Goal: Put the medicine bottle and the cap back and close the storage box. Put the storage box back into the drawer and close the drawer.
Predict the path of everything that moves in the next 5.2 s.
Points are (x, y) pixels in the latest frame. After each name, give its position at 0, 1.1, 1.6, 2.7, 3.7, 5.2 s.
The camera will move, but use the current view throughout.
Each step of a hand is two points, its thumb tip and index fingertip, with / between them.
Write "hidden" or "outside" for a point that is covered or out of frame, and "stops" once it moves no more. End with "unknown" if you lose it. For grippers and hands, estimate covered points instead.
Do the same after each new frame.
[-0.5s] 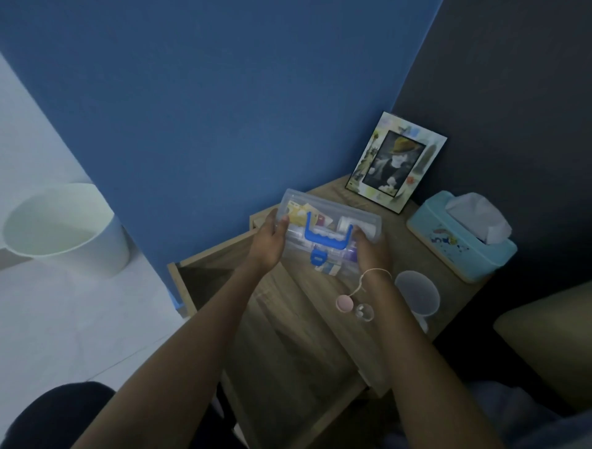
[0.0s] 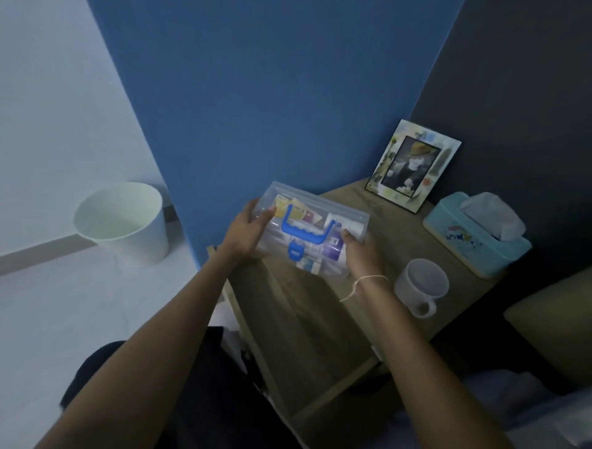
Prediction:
clear plastic storage box with blue handle: (309, 231) (288, 298) (287, 300) (291, 300) (291, 300) hidden
wooden nightstand drawer: (291, 333) (291, 333) (291, 333) (291, 333) (302, 327) (314, 309)
left hand: (274, 206)/(269, 202) (271, 270)/(267, 262) (275, 284)/(265, 251) (269, 274)/(259, 247) (255, 267)/(237, 247) (292, 257)/(291, 238)
right hand: (341, 229)/(344, 229) (297, 315)/(314, 310) (287, 331)/(321, 313) (299, 254)/(303, 241) (310, 239)/(312, 221) (310, 238)/(312, 221)

